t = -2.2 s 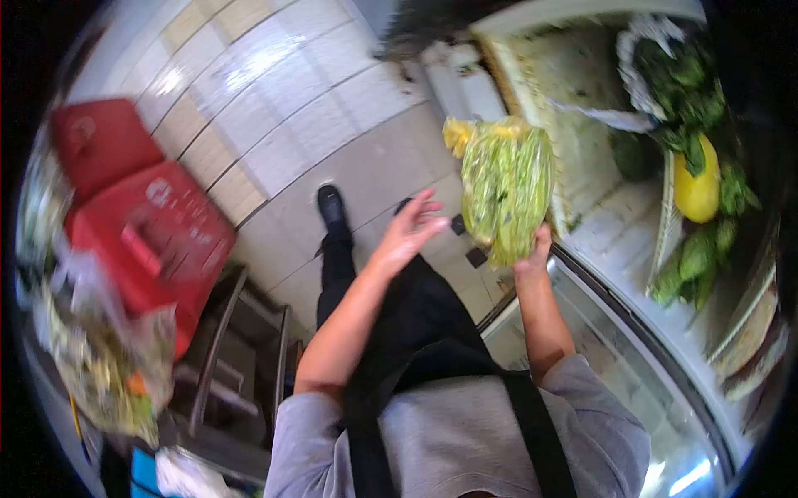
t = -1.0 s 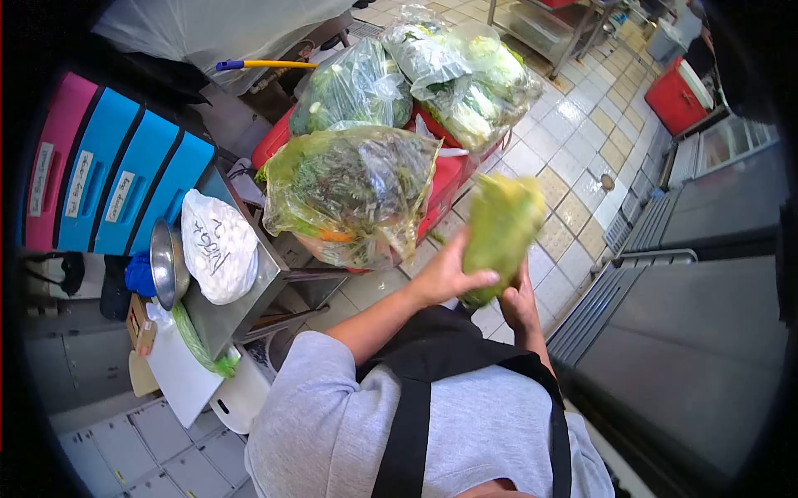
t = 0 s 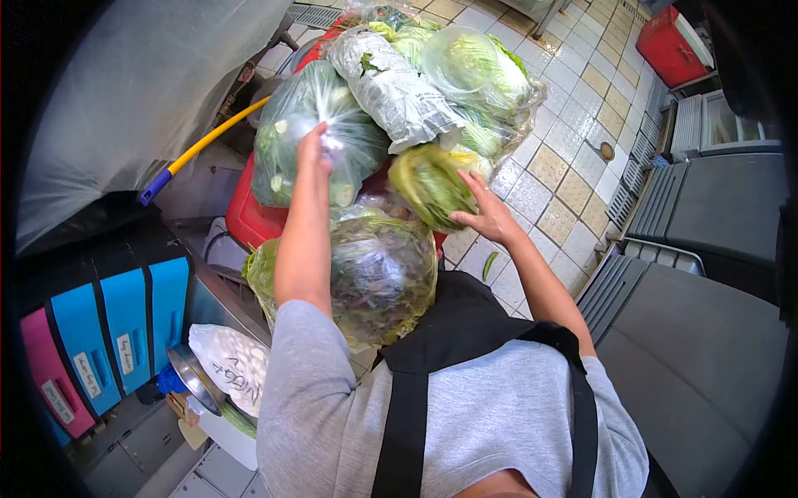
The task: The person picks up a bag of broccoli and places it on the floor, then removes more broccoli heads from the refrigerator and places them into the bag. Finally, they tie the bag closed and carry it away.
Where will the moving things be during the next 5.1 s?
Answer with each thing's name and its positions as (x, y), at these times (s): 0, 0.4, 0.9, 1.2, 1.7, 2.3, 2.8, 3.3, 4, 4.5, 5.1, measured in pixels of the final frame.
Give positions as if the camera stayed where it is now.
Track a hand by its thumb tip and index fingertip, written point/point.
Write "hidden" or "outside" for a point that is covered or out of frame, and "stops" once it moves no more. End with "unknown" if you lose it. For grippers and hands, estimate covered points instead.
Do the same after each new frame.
clear plastic bag of broccoli: (319, 137) (266, 143) (233, 234) (360, 338) (537, 468) (530, 408) (527, 363) (536, 376) stops
green chili pepper: (489, 264) (489, 264) (489, 264) (489, 264) (489, 264) (489, 264) (489, 264) (489, 264) (500, 269) (485, 226) hidden
left hand: (326, 123)/(330, 125) (217, 120)/(220, 120) (80, 224)/(81, 216) unknown
right hand: (454, 216)/(462, 172) (540, 262)/(543, 245) (569, 343)/(572, 336) (543, 340)/(550, 326) (484, 457)/(490, 453) (440, 467)/(445, 463) (501, 453)/(509, 450) (551, 420)/(560, 420) (552, 413)/(562, 416) (553, 417)/(562, 419) (550, 424)/(558, 425)

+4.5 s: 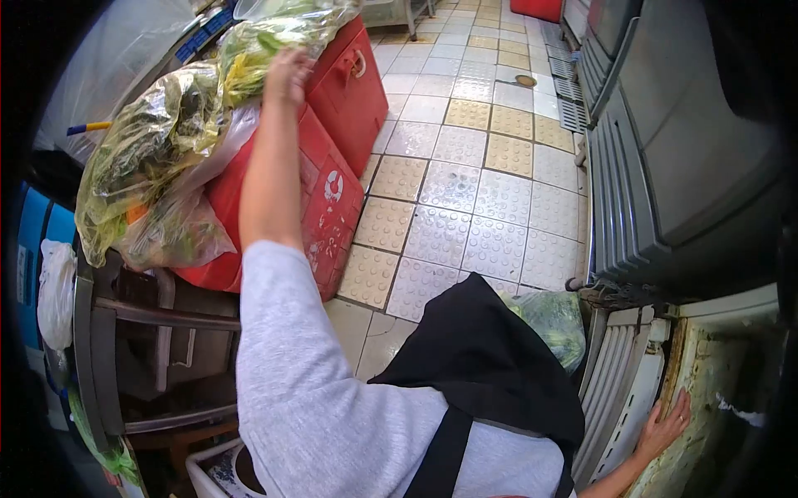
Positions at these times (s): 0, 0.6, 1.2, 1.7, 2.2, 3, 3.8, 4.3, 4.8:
dark green broccoli head: hidden (754, 405) (756, 368) (765, 363) (750, 375) stops
dark green broccoli head: hidden hidden hidden hidden (750, 412) (739, 389) (747, 386) stops
large round broccoli head: hidden (730, 445) (730, 445) (730, 445) (730, 445) (730, 445) (741, 431) (722, 387) (722, 374)
left hand: (300, 50)/(297, 42) (650, 363)/(665, 359) (696, 390)/(706, 374) (695, 390)/(709, 377) (696, 388)/(714, 364) (696, 390)/(710, 377) (695, 386)/(718, 367) (679, 382)/(701, 359) (703, 367)/(728, 358)
right hand: (667, 403)/(686, 389) (669, 421)/(687, 407) (750, 375)/(763, 370) unknown

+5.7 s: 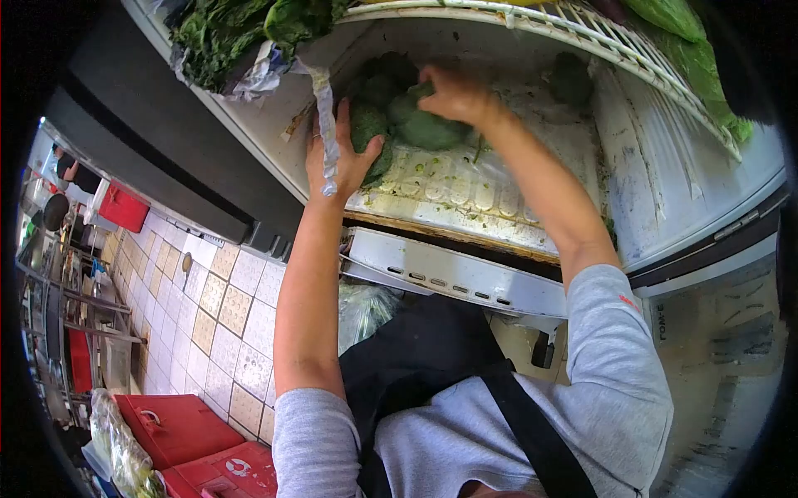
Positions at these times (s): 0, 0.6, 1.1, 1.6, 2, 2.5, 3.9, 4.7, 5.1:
clear plastic bag of broccoli: (365, 311) (365, 311) (365, 311) (365, 311) (365, 311) (365, 311) (371, 357) stops
large round broccoli head: (368, 137) (365, 135) (345, 156) stops
large bumpy broccoli head: (428, 121) (424, 113) (442, 118) (431, 139) (414, 142) stops
small broccoli head: (570, 78) (564, 71) (498, 69) (463, 114) (442, 98) stops
left hand: (377, 138)/(345, 99) (375, 138)/(342, 102) (441, 132)/(453, 84) (421, 167)/(454, 122) (356, 331)/(341, 319) (350, 495)/outside (372, 350)/(366, 329) (321, 354)/(321, 345) (340, 375)/(330, 363)
right hand: (421, 98)/(424, 74) (553, 78)/(563, 52) (504, 65)/(513, 38) (438, 91)/(452, 77) (469, 70)/(474, 61) (327, 333)/(324, 327) (379, 332)/(377, 333) (412, 397)/(419, 385) (399, 398)/(402, 394)

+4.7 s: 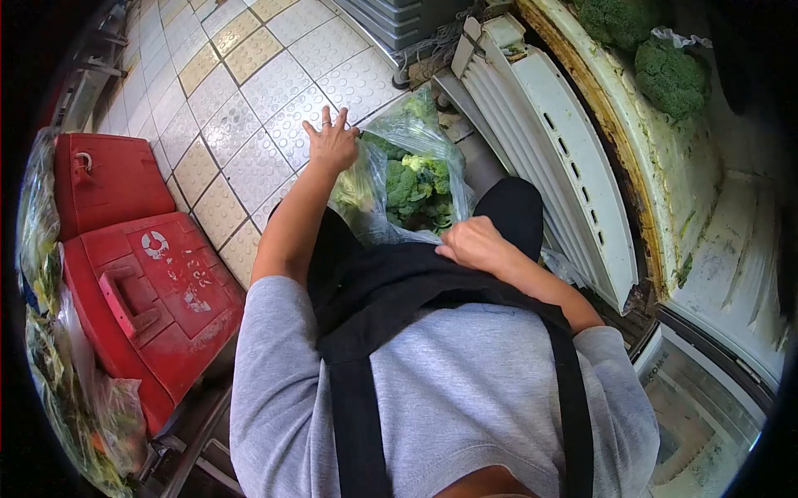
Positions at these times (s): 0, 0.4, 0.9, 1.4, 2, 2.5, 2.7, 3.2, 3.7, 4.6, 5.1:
clear plastic bag of broccoli: (401, 181) (404, 180) (410, 166) (385, 161) (387, 163) (400, 158) stops
broccoli head with pale stalk: hidden hidden hidden hidden hidden (469, 77) (710, 132) (709, 50) (669, 14) hidden hidden
broccoli head with leafy stalk: hidden hidden hidden hidden hidden hidden hidden hidden (388, 140) hidden (701, 51)
left hand: (353, 140)/(356, 131) (356, 177)/(351, 157) (360, 95)/(353, 102) (348, 127)/(335, 114) (326, 168)/(323, 151) (378, 92)/(393, 70) (419, 175)/(416, 135) (411, 176)/(412, 137) (409, 167)/(388, 132) (749, 124)/(720, 100) (425, 179)/(412, 158)
right hand: (442, 257)/(457, 248) (413, 245)/(418, 242) (462, 248)/(469, 247) (432, 238)/(432, 234) (447, 198)/(440, 180) (529, 102)/(505, 40) (739, 191)/(737, 127) unknown

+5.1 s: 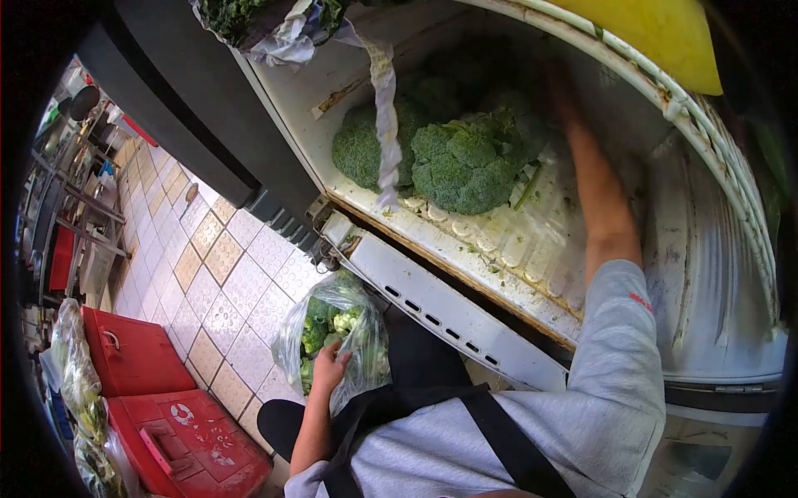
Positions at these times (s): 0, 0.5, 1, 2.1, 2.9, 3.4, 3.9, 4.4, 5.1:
broccoli head with leafy stalk: (530, 68) (485, 61) hidden hidden hidden hidden hidden hidden hidden
light green broccoli head: hidden (312, 371) (313, 372) (477, 221) (567, 98) hidden hidden hidden hidden
broad green broccoli head: hidden hidden hidden hidden (334, 348) (293, 335) (518, 217) (600, 121) hidden
bright green broccoli head: hidden hidden hidden hidden hidden hidden hidden (341, 319) (323, 333)
left hand: (349, 356)/(338, 341) (341, 372)/(326, 357) (332, 373)/(308, 358) (321, 309)/(328, 309) (343, 350)/(327, 348) (297, 358)/(271, 347) (323, 296)/(320, 289) (348, 317)/(339, 311) (312, 354)/(301, 349)
right hand: (533, 78)/(539, 55) (485, 56)/(486, 33) (491, 61)/(484, 43) (509, 227)/(483, 164) (570, 104)/(572, 84) (403, 262)/(372, 244) (552, 272)/(527, 163) (609, 140)/(614, 119) (529, 102)/(519, 77)

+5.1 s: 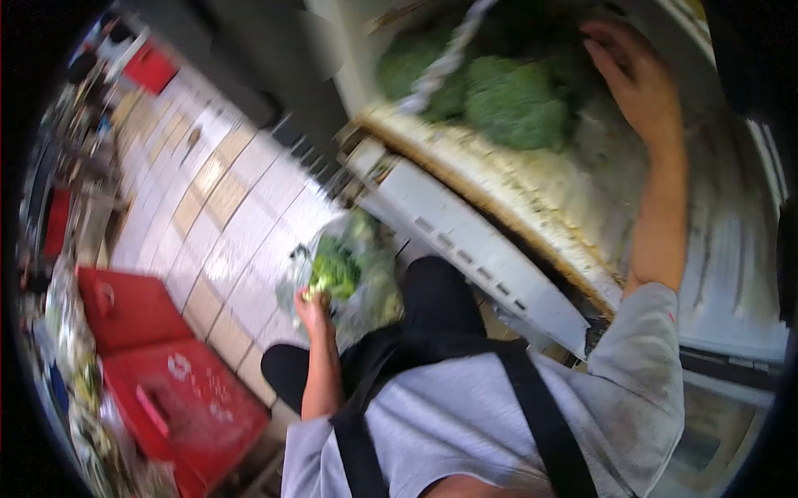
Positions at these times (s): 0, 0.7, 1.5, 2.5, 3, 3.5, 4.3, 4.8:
bright green broccoli head: (333, 271) (641, 128) (661, 136) (672, 150) (672, 150) (672, 150) (672, 150) hidden
round green broccoli head: hidden hidden (356, 294) (344, 243) (581, 38) (544, 23) (526, 17) (541, 25)
green broccoli head: hidden hidden (339, 328) hidden hidden (311, 320) (319, 325) (342, 303)
left hand: (320, 292)/(309, 287) (372, 250)/(360, 231) (371, 305)/(370, 295) (353, 285)/(314, 222) (358, 285)/(350, 273) (329, 330)/(323, 309) (341, 329)/(331, 309) (341, 307)/(320, 287)
right hand: (596, 48)/(588, 25) (639, 148)/(641, 67) (670, 104)/(672, 89) (426, 278)/(370, 231) (596, 76)/(605, 31) (554, 27)/outside (548, 26)/outside (558, 39)/(553, 7)

